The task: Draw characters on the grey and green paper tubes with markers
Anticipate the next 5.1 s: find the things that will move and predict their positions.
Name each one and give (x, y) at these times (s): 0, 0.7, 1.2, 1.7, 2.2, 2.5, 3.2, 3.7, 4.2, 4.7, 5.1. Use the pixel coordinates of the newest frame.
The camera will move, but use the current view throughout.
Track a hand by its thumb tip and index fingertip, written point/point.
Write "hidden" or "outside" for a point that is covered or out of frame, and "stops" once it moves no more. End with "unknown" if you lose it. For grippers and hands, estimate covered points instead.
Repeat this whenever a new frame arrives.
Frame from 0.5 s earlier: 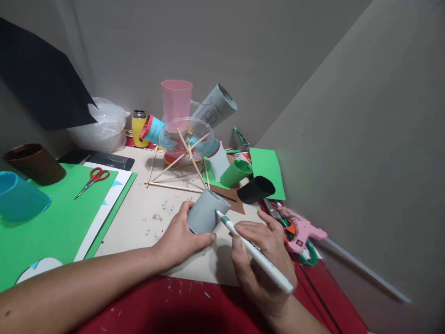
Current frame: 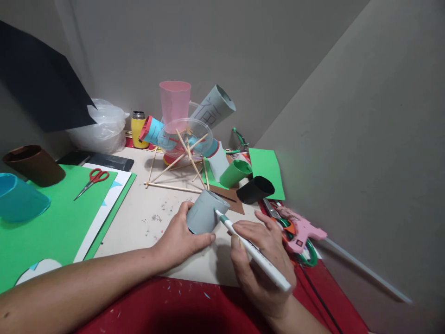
white marker with green band: (252, 250) (246, 256) (246, 255) (253, 255) (243, 255) (246, 254) (256, 254) (257, 251) (254, 255) (242, 260) (260, 266)
right hand: (234, 240)/(232, 233) (230, 243)/(226, 239) (230, 245)/(227, 238) (235, 243)/(233, 235) (229, 244)/(224, 239) (231, 244)/(228, 237) (237, 242)/(235, 235) (239, 239)/(237, 234) (236, 240)/(233, 237) (229, 244)/(221, 240) (239, 246)/(233, 244)

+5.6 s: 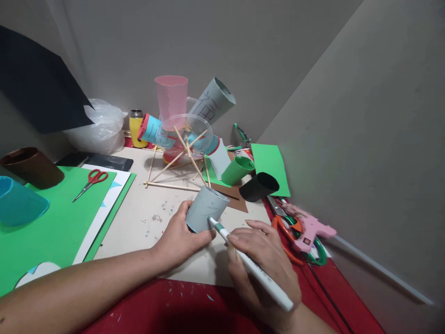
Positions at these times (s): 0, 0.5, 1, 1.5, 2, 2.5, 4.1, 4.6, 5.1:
grey paper tube: (207, 210) (207, 210) (204, 207) (206, 207) (207, 208) (206, 208) (206, 205) (216, 211) (220, 216)
white marker with green band: (250, 264) (237, 259) (256, 260) (253, 251) (253, 252) (251, 263) hidden (273, 208) (264, 210)
left hand: (215, 230)/(203, 210) (216, 231)/(203, 210) (214, 228)/(204, 207) (215, 230)/(204, 207) (216, 234)/(205, 208) (214, 232)/(205, 207) (216, 228)/(202, 203) (221, 234)/(214, 210) (221, 239)/(217, 212)
right hand: (235, 248)/(228, 245) (226, 244)/(217, 242) (239, 244)/(235, 242) (235, 241)/(233, 234) (236, 242)/(234, 237) (234, 246)/(230, 250) unknown

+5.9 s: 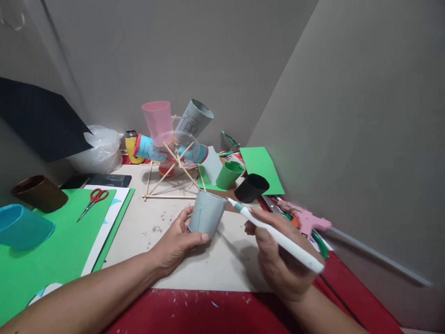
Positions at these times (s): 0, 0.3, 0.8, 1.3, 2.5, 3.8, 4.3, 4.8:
white marker with green band: (275, 235) (281, 248) (276, 227) (255, 211) (271, 221) (286, 258) (269, 257) (253, 256)
left hand: (211, 236)/(203, 210) (210, 236)/(202, 211) (202, 231)/(205, 212) (211, 242)/(213, 218) unknown
right hand: (252, 227)/(253, 209) (254, 235)/(255, 229) (254, 225)/(259, 210) (243, 210)/(239, 196) (254, 220)/(250, 202) (253, 239)/(257, 234) (243, 241)/(243, 242) (232, 240)/(229, 241)

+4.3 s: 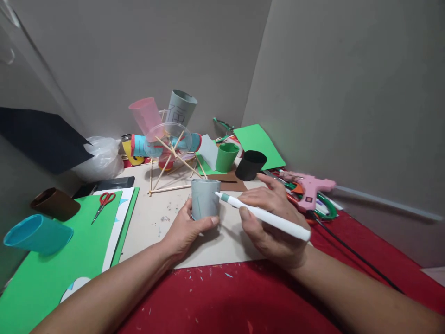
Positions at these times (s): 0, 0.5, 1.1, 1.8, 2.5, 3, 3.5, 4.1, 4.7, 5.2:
white marker with green band: (263, 215) (250, 218) (242, 214) (247, 212) (251, 205) (261, 211) (249, 219) (240, 215) (244, 213) (249, 209)
right hand: (239, 207)/(238, 207) (231, 210)/(226, 210) (226, 209)/(222, 208) (230, 205)/(226, 205) (234, 200)/(232, 201) (241, 202)/(237, 201) (232, 211)/(226, 209) (226, 211)/(220, 207) (229, 208)/(223, 207) (233, 202)/(228, 203)

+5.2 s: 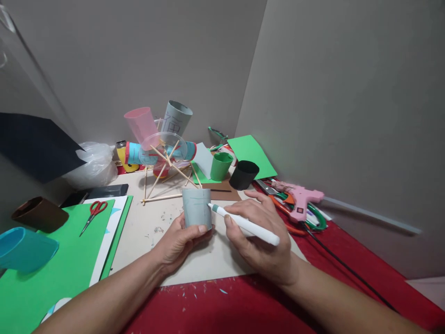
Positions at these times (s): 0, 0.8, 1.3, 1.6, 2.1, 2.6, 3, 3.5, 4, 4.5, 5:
white marker with green band: (243, 224) (237, 243) (229, 238) (232, 241) (238, 239) (234, 234) (239, 230) (241, 226) (241, 224) (241, 231) (244, 239)
right hand: (228, 216)/(223, 218) (222, 231)/(214, 232) (217, 229)/(211, 228) (219, 231)/(211, 233) (222, 232)/(215, 230) (221, 229)/(213, 226) (224, 225)/(218, 223) (226, 220)/(221, 220) (227, 219)/(222, 220) (227, 225)/(222, 228) (226, 230)/(221, 231)

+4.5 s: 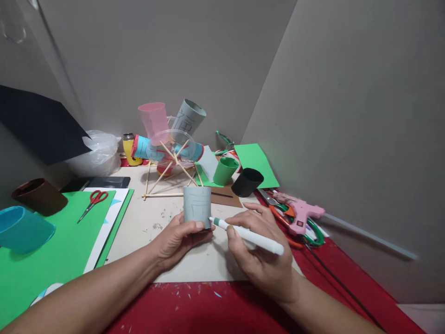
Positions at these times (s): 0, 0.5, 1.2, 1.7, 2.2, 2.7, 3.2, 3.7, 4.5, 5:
white marker with green band: (246, 235) (249, 242) (243, 237) (250, 233) (250, 238) (247, 237) (248, 233) (259, 237) (245, 240) (253, 237)
left hand: (207, 225)/(206, 216) (210, 228)/(208, 218) (210, 229)/(210, 217) (209, 227)/(209, 216) (210, 228)/(210, 217) (210, 228)/(210, 219) (212, 234)/(212, 220) (213, 235)/(211, 221) (215, 238)/(211, 223) (211, 237)/(212, 221)
right hand: (231, 228)/(227, 230) (231, 232)/(226, 233) (226, 230)/(223, 230) (231, 225)/(229, 228) (231, 228)/(227, 228) (229, 229)/(226, 232) (230, 227)/(230, 234) (235, 229)/(233, 234) (225, 233)/(224, 237) (233, 230)/(233, 238)

